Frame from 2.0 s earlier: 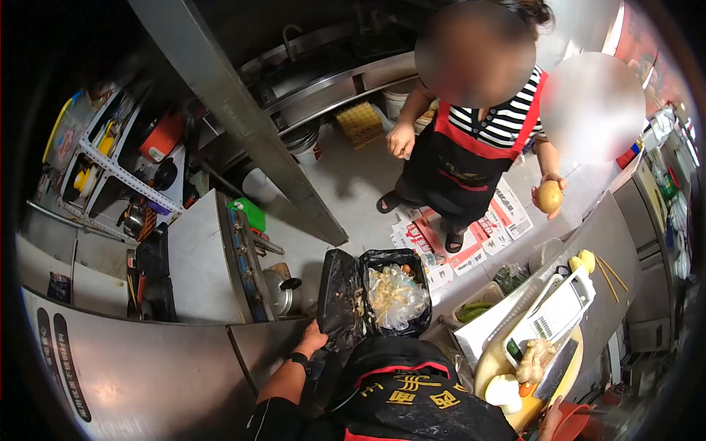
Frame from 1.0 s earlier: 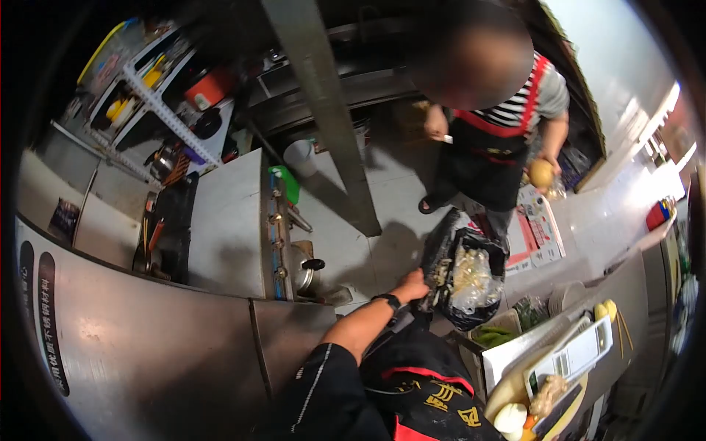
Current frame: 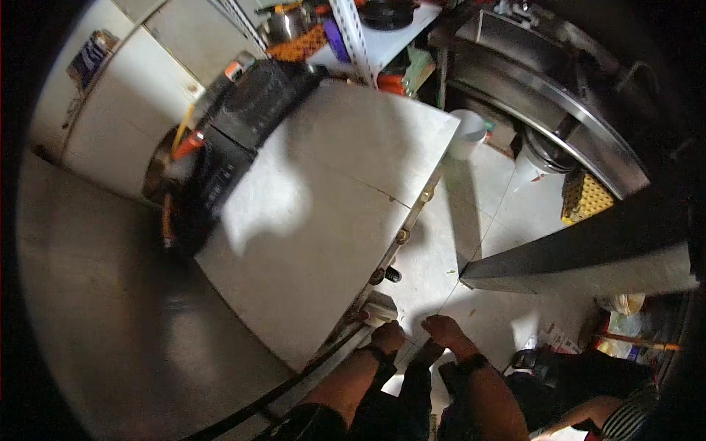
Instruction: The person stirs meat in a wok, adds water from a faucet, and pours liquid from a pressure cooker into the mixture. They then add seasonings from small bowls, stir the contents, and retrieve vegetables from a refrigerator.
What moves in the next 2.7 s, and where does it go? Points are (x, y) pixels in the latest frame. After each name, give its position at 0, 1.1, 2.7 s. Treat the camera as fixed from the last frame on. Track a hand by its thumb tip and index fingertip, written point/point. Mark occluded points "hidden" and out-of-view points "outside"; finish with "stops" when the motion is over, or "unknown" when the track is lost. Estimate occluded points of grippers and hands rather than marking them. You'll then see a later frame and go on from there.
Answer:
left hand: (403, 331)/(394, 327) (377, 292)/(371, 286) (385, 273)/(379, 258)
right hand: (420, 332)/(426, 322) (388, 269)/(390, 270) (448, 301)/(448, 301)

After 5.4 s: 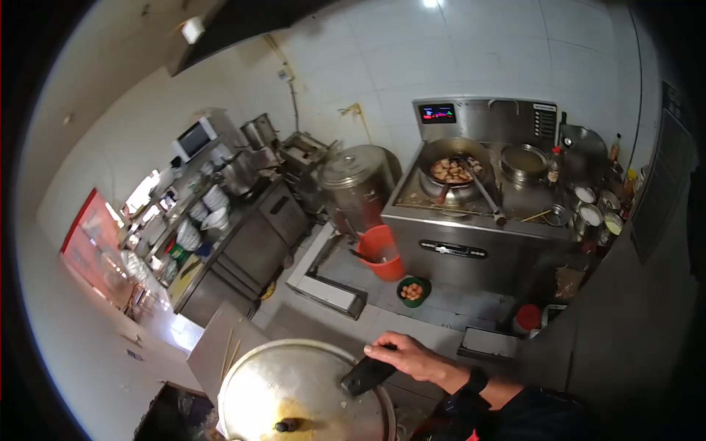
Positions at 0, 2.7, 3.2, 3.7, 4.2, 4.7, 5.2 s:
pressure cooker pot: (309, 417) hidden (431, 231) (424, 235) (431, 228) stops
pressure cooker lid: (306, 404) hidden (394, 172) (388, 154) (380, 136) (365, 127) (304, 207)

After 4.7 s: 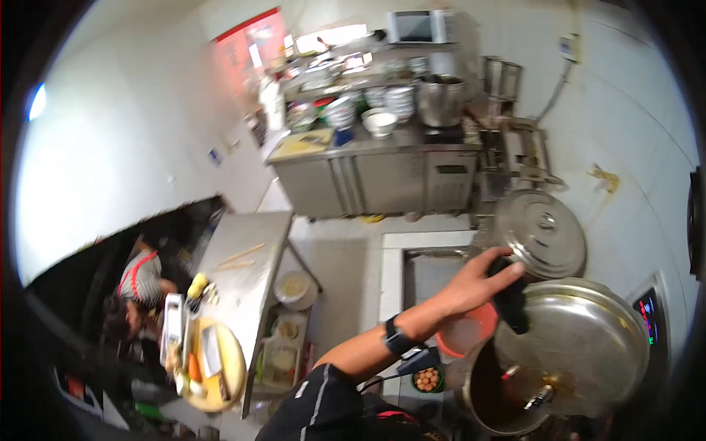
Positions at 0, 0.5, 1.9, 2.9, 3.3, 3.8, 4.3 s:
pressure cooker pot: (505, 391) (505, 391) hidden (497, 370) (484, 371) (479, 359) (489, 343)
pressure cooker lid: (568, 347) (329, 334) (171, 357) hidden hidden hidden hidden
left hand: (519, 266)/(513, 257) (257, 270)/(278, 274) (134, 383)/(135, 380) (475, 289)/(476, 290) (529, 306)/(525, 309) (558, 304)/(557, 301) (612, 311)/(608, 310)
right hand: (580, 434)/(607, 418) (476, 364)/(498, 342) (233, 331)/(225, 311) outside outside outside outside/(543, 439)

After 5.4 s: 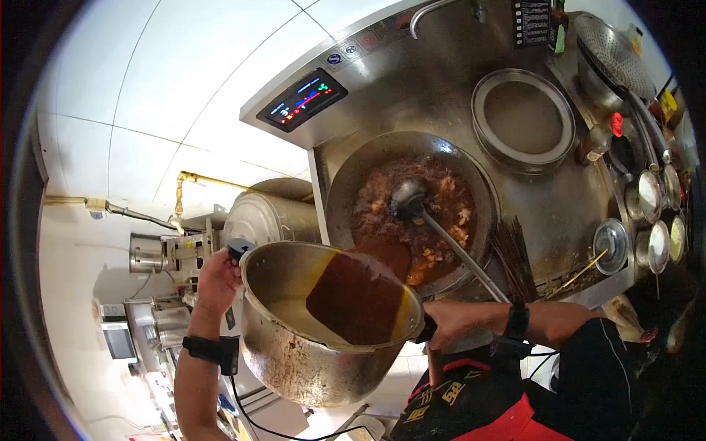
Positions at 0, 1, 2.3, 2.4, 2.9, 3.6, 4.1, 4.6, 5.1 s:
pressure cooker pot: (329, 320) (330, 325) (344, 350) stops
long steel ladle: (458, 250) (458, 250) (458, 250) (458, 250) (466, 256) (474, 242) (498, 229) (489, 288) (499, 275)
left hand: (223, 249)/(231, 256) (217, 258)/(228, 259) (268, 360)/(282, 355) (278, 379)/(287, 373) (439, 402)/(428, 387) (454, 391)/(458, 394) (455, 372)/(454, 371) (460, 339)/(450, 333) (460, 340)/(452, 335)
right hand: (432, 348)/(411, 327) (442, 353)/(415, 335) (402, 394)/(405, 377) (404, 395)/(405, 377) (479, 338)/(484, 312) (512, 324)/(519, 302) (518, 311)/(529, 299) (493, 349)/(486, 352) (517, 369)/(516, 357)

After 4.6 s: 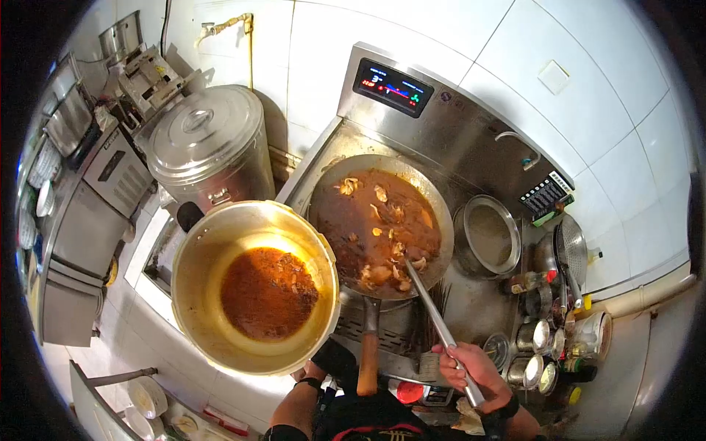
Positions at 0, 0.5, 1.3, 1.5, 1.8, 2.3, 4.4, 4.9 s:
long steel ladle: (432, 311) (446, 305) (453, 282) (444, 285) (444, 305) (426, 302) hidden (476, 321)
left hand: (331, 360)/(321, 351) (330, 362)/(321, 354) (313, 371)/(307, 370) (257, 380)/(257, 383) (234, 404)/(244, 409) (248, 393)/(253, 397) unknown
right hand: (451, 346)/(436, 352) (461, 373)/(454, 367) (462, 380)/(471, 366) (459, 380)/(468, 366) (459, 383)/(458, 372) (450, 376)/(451, 363) unknown

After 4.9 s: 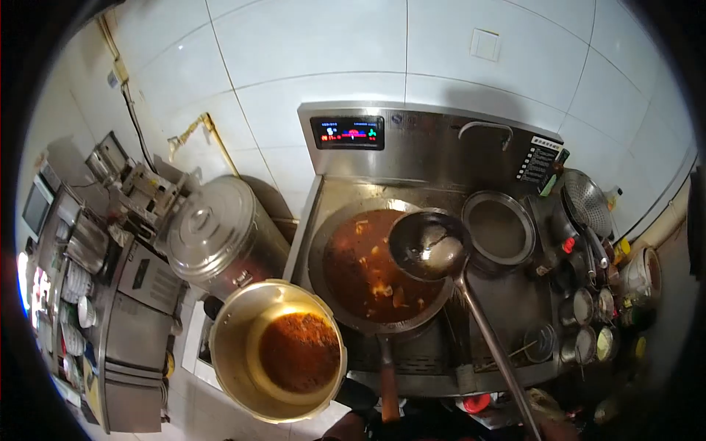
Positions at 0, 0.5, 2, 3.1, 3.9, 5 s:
long steel ladle: (485, 329) (470, 330) (459, 329) (538, 358) (574, 350) (572, 354)
left hand: (357, 378)/(356, 380) (360, 390)/(362, 393) outside/(423, 431) (508, 403)/(505, 407) (560, 386)/(554, 388) (559, 387)/(552, 390)
right hand: outside/(530, 428) (499, 417)/(507, 398) (488, 415)/(502, 391) (595, 367)/(591, 367) (599, 365)/(596, 362) (593, 354)/(589, 354)

